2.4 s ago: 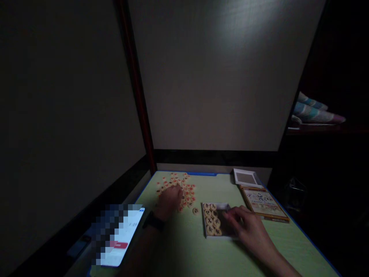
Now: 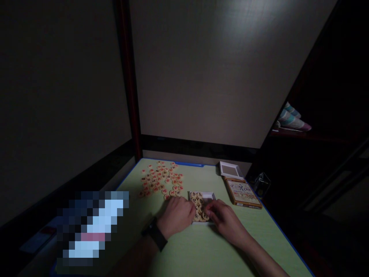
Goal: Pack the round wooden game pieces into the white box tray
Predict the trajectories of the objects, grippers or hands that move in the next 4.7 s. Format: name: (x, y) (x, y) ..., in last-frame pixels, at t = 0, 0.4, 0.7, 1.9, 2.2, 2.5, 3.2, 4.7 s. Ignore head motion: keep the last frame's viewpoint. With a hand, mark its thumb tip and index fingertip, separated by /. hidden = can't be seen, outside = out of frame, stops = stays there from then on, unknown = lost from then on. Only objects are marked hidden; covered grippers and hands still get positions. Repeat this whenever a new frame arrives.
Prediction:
left hand: (192, 206)/(190, 213) (193, 207)/(190, 214) (192, 207)/(190, 213) (190, 200)/(190, 205) (190, 199)/(189, 204) (175, 183)/(175, 188) (164, 184)/(164, 184) (161, 183)/(159, 175)
right hand: (207, 211)/(205, 213) (206, 213)/(204, 217) (206, 210)/(204, 214) (208, 193)/(205, 195) (205, 191)/(202, 192) (212, 188)/(210, 190) (211, 192)/(208, 188) (207, 185)/(204, 183)

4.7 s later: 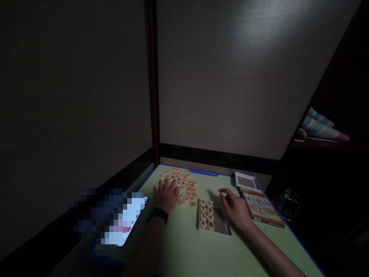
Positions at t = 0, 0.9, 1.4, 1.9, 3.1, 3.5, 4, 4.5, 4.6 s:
round wooden game piece: hidden hidden hidden hidden (173, 168) (166, 171) (180, 169) (210, 185) (216, 191)
left hand: (176, 188)/(174, 181) (171, 179)/(173, 180) (163, 177)/(167, 177) (179, 188)/(184, 190) (190, 202)/(194, 202) (190, 203)/(194, 200) (183, 183)/(184, 181) (204, 183)/(205, 182) (204, 182)/(205, 180)
right hand: (221, 195)/(218, 192) (195, 184)/(195, 187) (192, 186)/(186, 189) (191, 179)/(187, 179) (177, 171)/(173, 172) (168, 173)/(164, 174) (182, 173)/(179, 171) (211, 190)/(208, 188) (218, 195)/(214, 193)

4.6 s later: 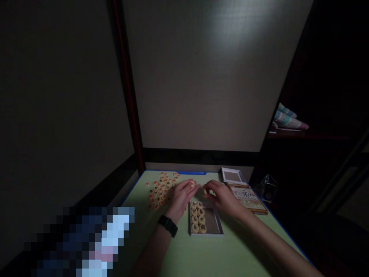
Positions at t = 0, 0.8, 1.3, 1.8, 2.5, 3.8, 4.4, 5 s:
round wooden game piece: (205, 191) (207, 206) (207, 208) (206, 207) (207, 208) hidden hidden hidden
round wooden game piece with red character: (193, 184) (191, 187) (192, 188) (194, 190) (198, 191) (204, 206) stops
left hand: (193, 184)/(193, 181) (196, 187)/(194, 186) (195, 186)/(195, 190) (195, 187)/(195, 189) (198, 190)/(198, 186) (194, 198)/(198, 202) (194, 198)/(197, 201) (165, 183)/(165, 178)
right hand: (207, 195)/(203, 194) (209, 208)/(207, 207) (211, 211)/(208, 211) (209, 209)/(205, 208) (208, 204)/(205, 197) (206, 208)/(204, 207) (206, 208)/(204, 207) (210, 201)/(204, 199)

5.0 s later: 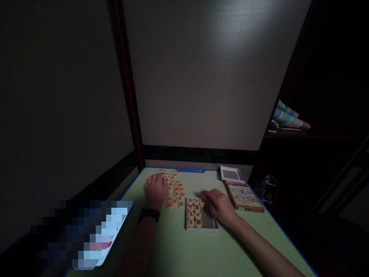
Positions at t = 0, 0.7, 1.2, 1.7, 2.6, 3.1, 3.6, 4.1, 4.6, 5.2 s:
left hand: (163, 180)/(163, 175) (167, 187)/(165, 181) (163, 184)/(166, 181) (157, 181)/(161, 183) (157, 191)/(151, 187) (159, 175)/(161, 171) (158, 179)/(161, 176) (157, 179)/(163, 177) (160, 171)/(164, 172) (181, 175)/(180, 173)
right hand: (207, 198)/(201, 196) (209, 197)/(202, 189) (209, 197)/(202, 191) (209, 197)/(202, 190) (209, 197)/(203, 193) (208, 198)/(202, 195) (212, 191)/(208, 188) (206, 199)/(201, 198) (209, 195)/(206, 193) (208, 197)/(203, 196)

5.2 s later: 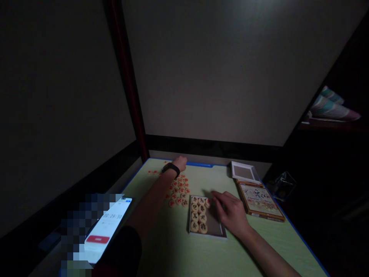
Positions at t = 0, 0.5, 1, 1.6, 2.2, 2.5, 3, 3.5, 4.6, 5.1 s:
round wooden game piece with red character: hidden hidden hidden (168, 172) (166, 173) (171, 176) (185, 185) (188, 187) stops
round wooden game piece: hidden hidden hidden hidden (178, 168) (182, 171) (213, 201) (214, 208) (214, 206) (214, 204)
right hand: (215, 198)/(210, 195) (215, 198)/(208, 195) (215, 197)/(209, 193) (186, 177)/(182, 178) (180, 174)/(177, 173) (185, 175)/(181, 172) (220, 202)/(209, 199) (215, 215)/(214, 211) (218, 205)/(217, 208) (217, 202)/(216, 203)

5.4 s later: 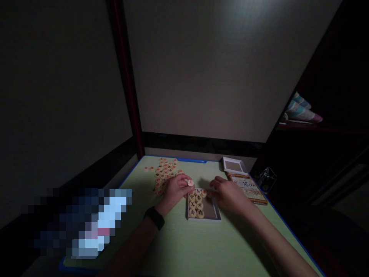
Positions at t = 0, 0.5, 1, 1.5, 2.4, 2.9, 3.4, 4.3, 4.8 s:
round wooden game piece with red character: (190, 182) (197, 190) (210, 194) stops
left hand: (197, 188)/(191, 181) (204, 197)/(198, 190) (193, 186)/(193, 187) (192, 187)/(194, 188) (184, 181)/(187, 182) (161, 177)/(163, 174) (162, 178)/(163, 177) (160, 179)/(161, 174) (158, 181)/(159, 178)
right hand: (210, 192)/(210, 190) (202, 194)/(195, 190) (212, 193)/(209, 197) (211, 194)/(210, 196) (212, 194)/(207, 189) (218, 185)/(210, 178) (217, 185)/(209, 180) (209, 198)/(200, 192) (213, 193)/(203, 182)

